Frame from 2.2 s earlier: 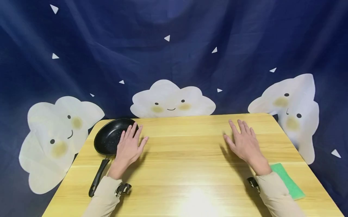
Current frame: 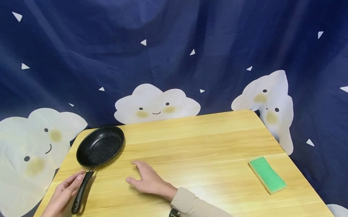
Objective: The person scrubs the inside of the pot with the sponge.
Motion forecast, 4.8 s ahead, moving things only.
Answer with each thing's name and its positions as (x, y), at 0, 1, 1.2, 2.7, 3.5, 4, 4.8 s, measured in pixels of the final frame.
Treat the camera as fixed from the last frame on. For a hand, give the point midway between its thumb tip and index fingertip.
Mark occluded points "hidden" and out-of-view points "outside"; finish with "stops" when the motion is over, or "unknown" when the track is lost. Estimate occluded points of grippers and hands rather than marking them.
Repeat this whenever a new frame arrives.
black frying pan: (100, 149) (99, 149) (99, 149) (115, 144) (143, 140) (162, 139) (172, 141)
left hand: (81, 172) (84, 174) (84, 174) (109, 169) (143, 167) (164, 166) (177, 167)
right hand: (127, 171) (83, 198) (79, 201) (101, 196) (141, 193) (163, 192) (178, 191)

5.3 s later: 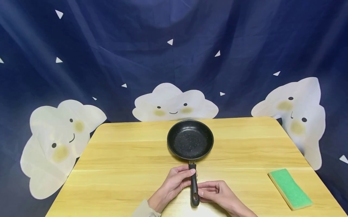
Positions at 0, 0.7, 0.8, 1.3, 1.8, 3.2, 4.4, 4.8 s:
green and yellow sponge: (290, 189) (290, 189) (290, 189) (290, 189) (284, 185) (229, 146) (196, 143) (195, 143)
right hand: (197, 191) (239, 170) (246, 168) (272, 174) (275, 180) (227, 143) (194, 144) (196, 144)

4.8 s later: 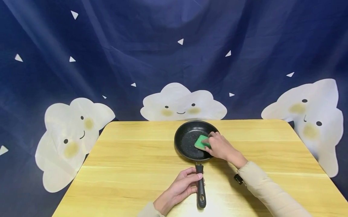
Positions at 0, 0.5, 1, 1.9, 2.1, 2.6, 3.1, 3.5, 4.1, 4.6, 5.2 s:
green and yellow sponge: (204, 144) (203, 145) (200, 148) (194, 151) (191, 151) (188, 150) (185, 148) (184, 147) (183, 143) (184, 140) (187, 136)
right hand: (204, 145) (202, 147) (200, 150) (193, 154) (191, 153) (187, 151) (183, 147) (181, 144) (180, 141) (182, 138) (185, 135)

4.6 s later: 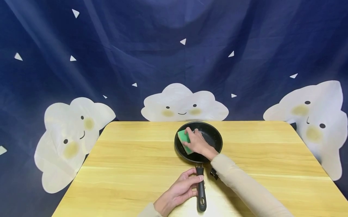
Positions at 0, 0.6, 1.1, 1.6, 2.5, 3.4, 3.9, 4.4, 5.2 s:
green and yellow sponge: (185, 142) (188, 137) (192, 133) (196, 133) (204, 137) (205, 145) (204, 149) (201, 151) (193, 154)
right hand: (183, 139) (186, 136) (191, 135) (196, 135) (203, 140) (205, 148) (203, 151) (201, 154) (193, 156)

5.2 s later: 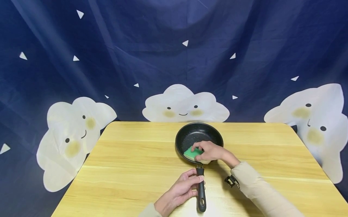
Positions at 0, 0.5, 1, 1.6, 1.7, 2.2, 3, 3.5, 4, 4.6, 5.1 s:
green and yellow sponge: (194, 154) (189, 152) (186, 149) (185, 145) (185, 144) (186, 141) (189, 135) (191, 134) (197, 134) (202, 135) (205, 138)
right hand: (193, 157) (187, 152) (183, 147) (182, 141) (183, 141) (183, 138) (188, 137) (191, 136) (196, 135) (202, 138) (205, 140)

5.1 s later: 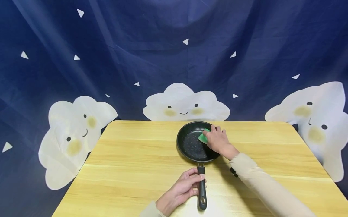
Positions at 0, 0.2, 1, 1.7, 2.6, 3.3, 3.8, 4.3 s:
green and yellow sponge: (205, 137) (205, 139) (205, 147) (201, 151) (194, 153) (188, 149) (186, 146) (187, 141)
right hand: (205, 139) (205, 141) (205, 148) (201, 153) (193, 155) (185, 148) (183, 144) (185, 139)

